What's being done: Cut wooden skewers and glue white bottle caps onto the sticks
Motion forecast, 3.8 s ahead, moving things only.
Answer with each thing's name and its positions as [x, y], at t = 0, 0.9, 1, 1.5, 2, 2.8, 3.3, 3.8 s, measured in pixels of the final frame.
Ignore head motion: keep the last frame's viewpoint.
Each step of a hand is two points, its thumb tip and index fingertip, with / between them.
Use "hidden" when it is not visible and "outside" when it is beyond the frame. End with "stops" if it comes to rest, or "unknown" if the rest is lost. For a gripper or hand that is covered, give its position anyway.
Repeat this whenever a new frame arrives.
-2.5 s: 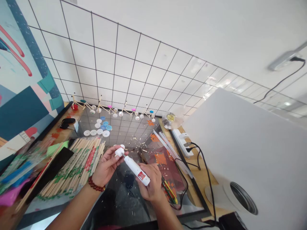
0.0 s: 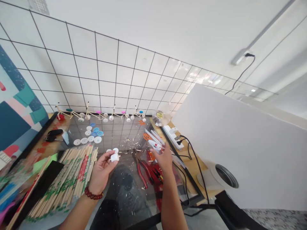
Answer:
white bottle cap wheel on a short stick: [115, 157] [125, 165] [125, 165] [126, 165] [125, 166] [125, 164] [115, 158] [113, 156]
left hand: [117, 160]/[114, 153] [124, 167]/[125, 161] [125, 167]/[125, 161] [123, 168]/[127, 160] [125, 168]/[126, 161] [124, 165]/[124, 160] [116, 158]/[115, 155] [112, 155]/[112, 152]

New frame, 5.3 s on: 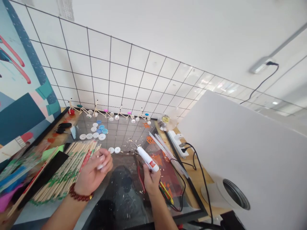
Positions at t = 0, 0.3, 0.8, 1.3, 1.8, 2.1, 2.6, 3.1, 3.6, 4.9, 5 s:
white hot glue gun: [148, 159] [152, 158] [154, 157] [150, 158] [137, 166] stops
white bottle cap wheel on a short stick: [100, 165] [102, 165] [104, 164] [107, 164] [116, 154] [114, 155] [115, 155] [115, 155] [114, 155] [116, 153] [117, 155]
right hand: [145, 163]/[145, 158] [148, 163]/[148, 159] [150, 162]/[149, 158] [148, 163]/[147, 158] [138, 171]/[137, 163] [137, 171]/[136, 163] [136, 172]/[135, 164] [136, 171]/[135, 164] [137, 170]/[136, 163] [136, 172]/[135, 164] [138, 170]/[137, 163]

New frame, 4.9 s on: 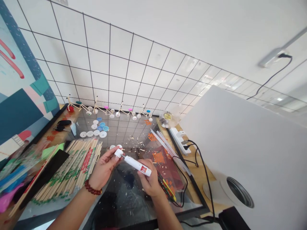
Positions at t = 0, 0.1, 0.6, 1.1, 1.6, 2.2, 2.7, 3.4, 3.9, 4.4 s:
white hot glue gun: [138, 166] [139, 166] [161, 150] [162, 152] [162, 152] [162, 152] [162, 152] [160, 149] [142, 160] [137, 166]
white bottle cap wheel on a short stick: [118, 153] [119, 154] [117, 155] [119, 156] [128, 165] [128, 165] [127, 162] [118, 153] stops
left hand: [120, 157]/[119, 147] [120, 157]/[119, 147] [119, 156]/[117, 149] [122, 160]/[121, 152] [129, 169]/[129, 159] [130, 171]/[128, 161] [128, 168]/[125, 158] [116, 155]/[115, 152] [119, 157]/[117, 154] [118, 158]/[116, 152]
right hand: [139, 172]/[138, 164] [141, 169]/[140, 162] [160, 153]/[162, 151] [153, 160]/[170, 152] [132, 168]/[129, 161] [130, 168]/[128, 163] [130, 167]/[131, 159] [158, 154]/[160, 151] [143, 167]/[143, 159] [140, 172]/[138, 165]

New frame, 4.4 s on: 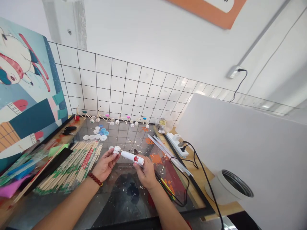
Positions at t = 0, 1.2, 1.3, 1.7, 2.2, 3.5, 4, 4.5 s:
white hot glue gun: [133, 158] [132, 157] [132, 157] [133, 156] [137, 153] [134, 157] [135, 156] [136, 155]
right hand: [136, 162]/[134, 158] [135, 162]/[134, 158] [135, 162]/[134, 157] [135, 162]/[134, 157] [139, 159]/[139, 154] [137, 162]/[135, 157] [137, 161]/[136, 156] [139, 161]/[137, 156]

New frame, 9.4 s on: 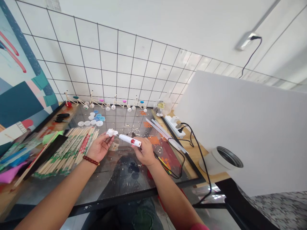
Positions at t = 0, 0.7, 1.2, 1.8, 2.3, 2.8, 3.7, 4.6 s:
white hot glue gun: [130, 141] [130, 142] [129, 142] [159, 128] [156, 129] stops
white bottle cap wheel on a short stick: [111, 133] [115, 135] [114, 134] [112, 133] [113, 133] [118, 138] [125, 143] [125, 144]
left hand: [110, 136]/[108, 133] [116, 140]/[111, 134] [116, 138]/[110, 134] [114, 136]/[108, 133] [114, 136]/[110, 133] [117, 139]/[116, 135] [124, 145]/[124, 140] [123, 146]/[125, 141]
right hand: [133, 145]/[132, 141] [132, 146]/[131, 142] [132, 146]/[131, 142] [158, 131]/[160, 129] [152, 134]/[160, 131] [125, 145]/[128, 131] [125, 147]/[124, 141] [125, 148]/[123, 141]

